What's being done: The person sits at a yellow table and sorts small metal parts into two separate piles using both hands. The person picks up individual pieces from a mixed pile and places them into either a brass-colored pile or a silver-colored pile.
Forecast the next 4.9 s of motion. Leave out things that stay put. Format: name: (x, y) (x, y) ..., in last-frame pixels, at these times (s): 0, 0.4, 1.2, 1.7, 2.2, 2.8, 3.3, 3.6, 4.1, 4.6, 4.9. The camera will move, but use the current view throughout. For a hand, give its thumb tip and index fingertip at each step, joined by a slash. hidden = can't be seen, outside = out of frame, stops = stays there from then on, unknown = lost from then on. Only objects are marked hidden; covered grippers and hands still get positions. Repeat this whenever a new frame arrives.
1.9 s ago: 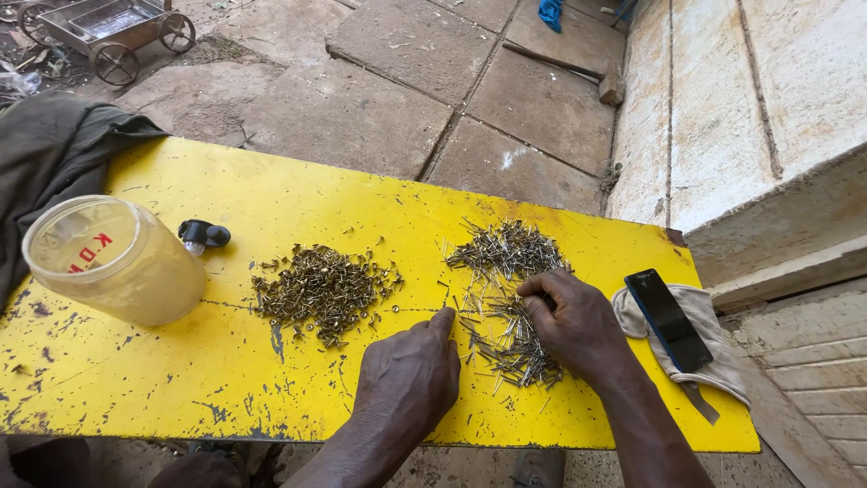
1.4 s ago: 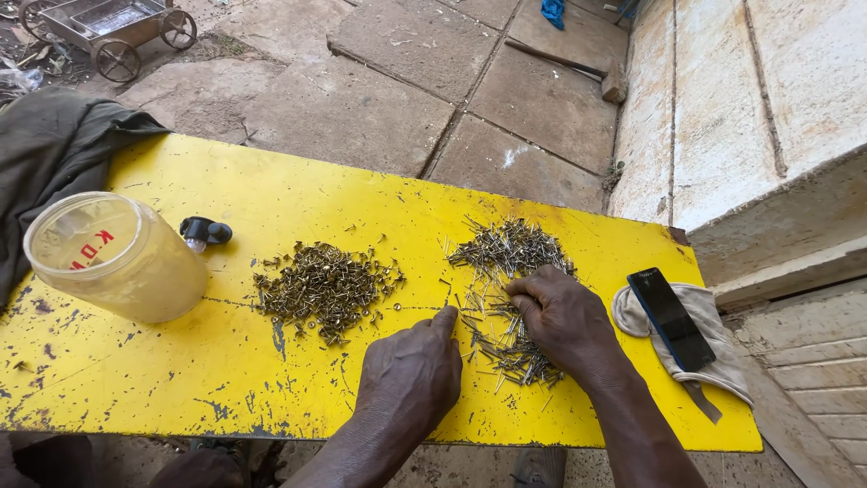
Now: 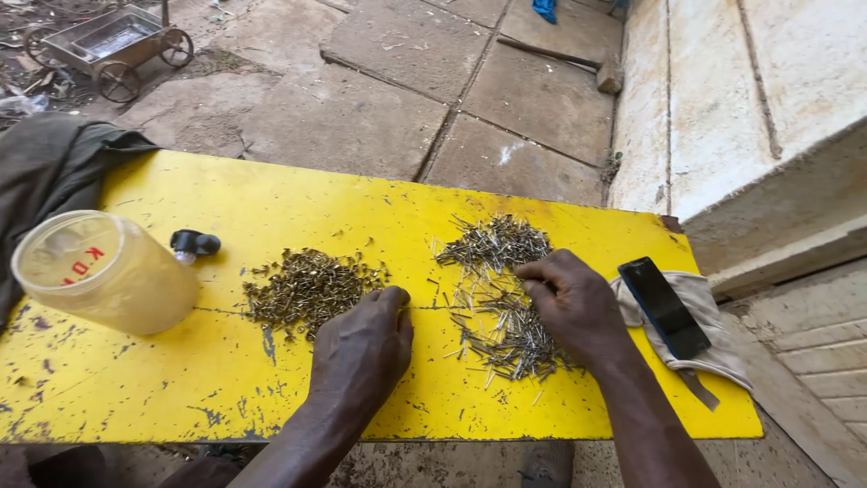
left hand: (404, 310)/(402, 310) (425, 325)/(428, 311) (427, 332)/(428, 312) (428, 331)/(429, 314) (428, 332)/(423, 336) (427, 333)/(422, 337) (429, 334)/(422, 336) (430, 333)/(424, 335) (430, 335)/(423, 334) (428, 334)/(419, 340) (439, 341)/(454, 317)
right hand: (525, 283)/(516, 271) (505, 295)/(502, 294) (517, 296)/(509, 289) (512, 289)/(508, 281) (450, 275)/(444, 266) (502, 303)/(495, 300) (503, 293)/(497, 286) (511, 297)/(497, 295) (502, 297)/(499, 299) (412, 279)/(402, 263) (503, 250)/(496, 234)

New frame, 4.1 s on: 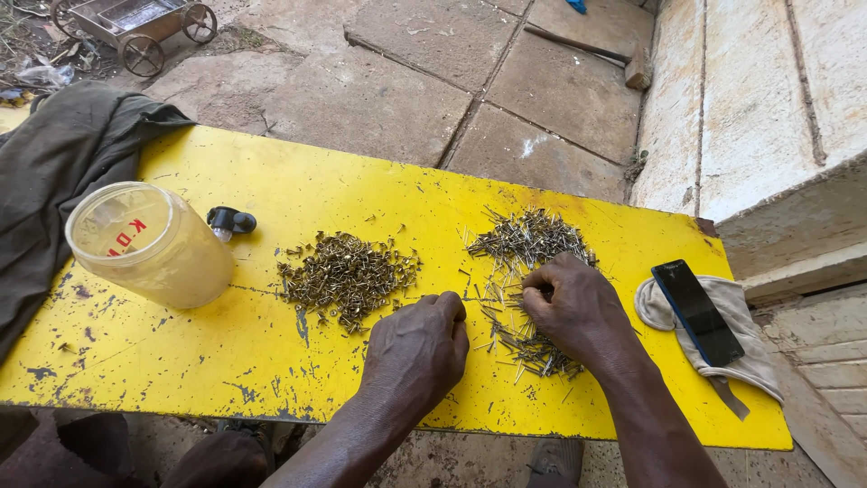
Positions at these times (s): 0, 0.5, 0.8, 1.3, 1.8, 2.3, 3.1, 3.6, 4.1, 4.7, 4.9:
left hand: (459, 325)/(451, 324) (457, 324)/(448, 330) (469, 332)/(484, 309) (522, 269)/(481, 216) (465, 220)/(410, 184) (475, 372)/(444, 294) (365, 465)/outside (407, 431)/(457, 472) (394, 396)/(413, 400) (354, 387)/(364, 384) (353, 395)/(362, 387)
right hand: (532, 292)/(528, 293) (445, 268)/(435, 252) (540, 245)/(532, 227) (552, 274)/(542, 255) (548, 292)/(537, 269) (621, 310)/(611, 288) (600, 447)/(562, 463) (720, 449)/(681, 445) (656, 454)/(628, 435) (660, 389)/(630, 391) (662, 397)/(633, 384)

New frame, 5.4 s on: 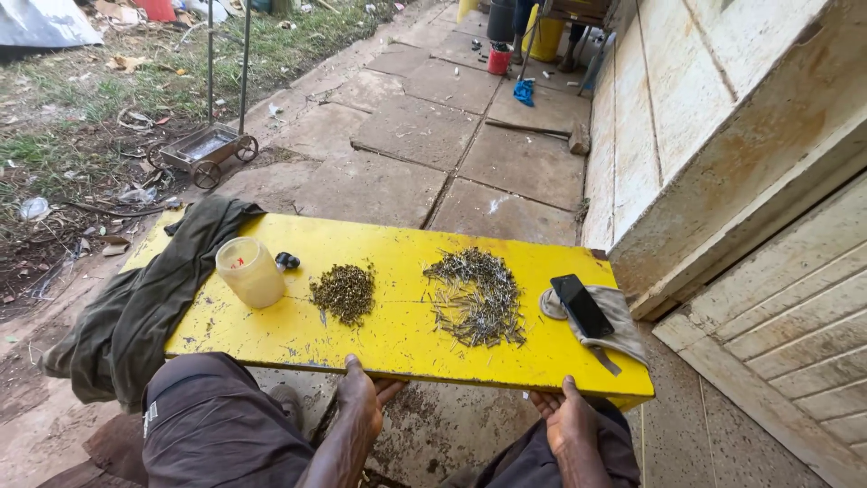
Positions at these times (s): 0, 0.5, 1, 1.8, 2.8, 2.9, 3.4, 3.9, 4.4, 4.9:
yellow table: (367, 296) (363, 301) (364, 298) (372, 306) (371, 315) stops
black smartphone: (581, 306) (581, 306) (581, 306) (581, 306) (598, 348) stops
left hand: (348, 361)/(356, 368) (344, 366)/(352, 376) (345, 365)/(360, 372) (346, 378)/(360, 384) (366, 387)/(387, 411) (384, 392)/(402, 424) (422, 430)/(412, 444) (431, 430)/(412, 447) (431, 430)/(416, 449) (424, 402)/(421, 401)
right hand: (570, 378)/(560, 375) (572, 387)/(559, 383) (571, 387)/(567, 384) (579, 413)/(576, 411) (611, 375)/(625, 373) (594, 356)/(628, 346) (582, 354)/(611, 336) (579, 359)/(635, 340) (579, 361)/(634, 339) (593, 365)/(609, 353)

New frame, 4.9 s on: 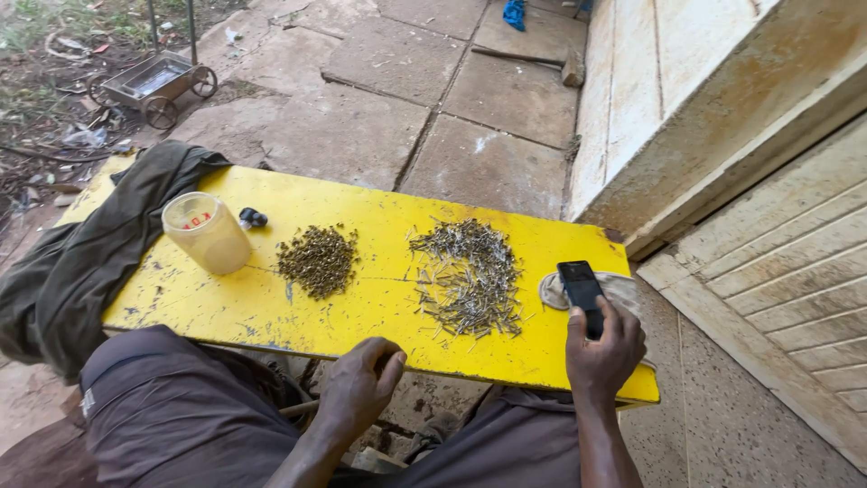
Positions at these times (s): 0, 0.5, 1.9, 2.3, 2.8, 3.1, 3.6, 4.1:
left hand: (404, 357)/(402, 355) (401, 356)/(396, 359) (400, 349)/(396, 352) (404, 346)/(402, 348) (400, 340)/(405, 344) (383, 332)/(390, 337) (377, 325)/(381, 329) (386, 324)/(387, 319)
right hand: (581, 314)/(599, 301) (527, 329)/(525, 320) (514, 323)/(512, 316) (524, 319)/(526, 318) (518, 320)/(516, 311) (437, 336)/(431, 332) (489, 314)/(491, 302) (488, 306)/(486, 298)

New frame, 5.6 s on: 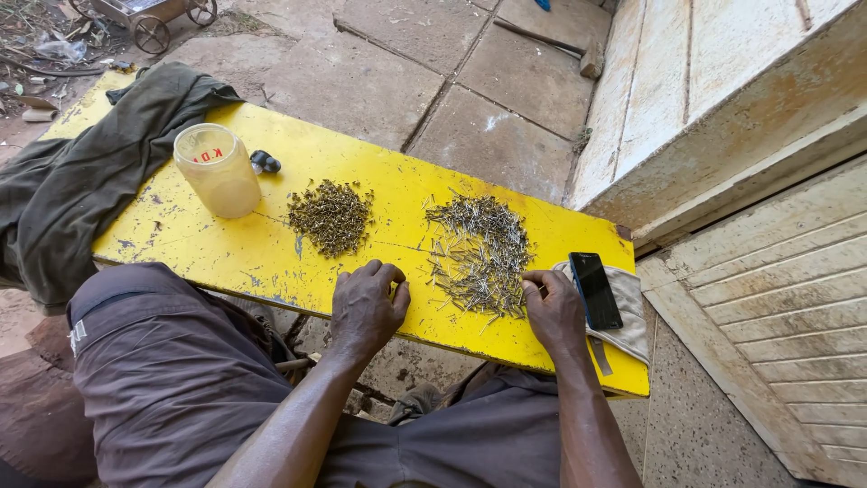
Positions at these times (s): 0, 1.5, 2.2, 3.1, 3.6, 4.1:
left hand: (403, 282)/(400, 283) (405, 281)/(401, 282) (394, 268)/(392, 267) (410, 261)/(403, 253) (372, 249)/(368, 249) (379, 249)/(375, 245)
right hand: (527, 282)/(524, 278) (509, 266)/(508, 261) (404, 271)/(401, 270) (513, 314)/(498, 300) (518, 284)/(513, 275) (491, 276)/(484, 276)

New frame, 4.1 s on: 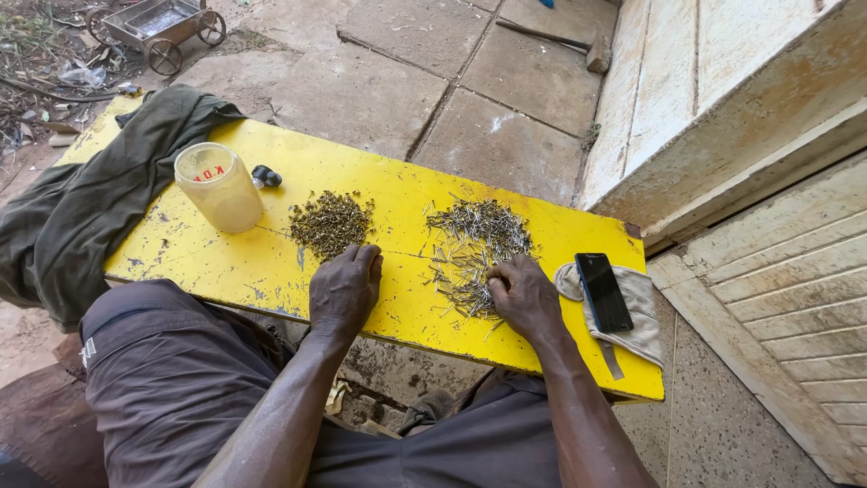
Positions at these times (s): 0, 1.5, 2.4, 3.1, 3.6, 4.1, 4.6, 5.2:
left hand: (380, 258)/(376, 254) (374, 256)/(373, 252) (373, 256)/(374, 252) (374, 256)/(374, 252) (375, 256)/(373, 253) (374, 256)/(373, 254) (373, 257)/(373, 253) (359, 249)/(365, 238)
right hand: (495, 280)/(488, 281) (498, 290)/(493, 285) (497, 291)/(489, 286) (497, 292)/(490, 289) (503, 289)/(496, 286) (510, 288)/(503, 286) (505, 288)/(500, 284) (418, 271)/(413, 271)

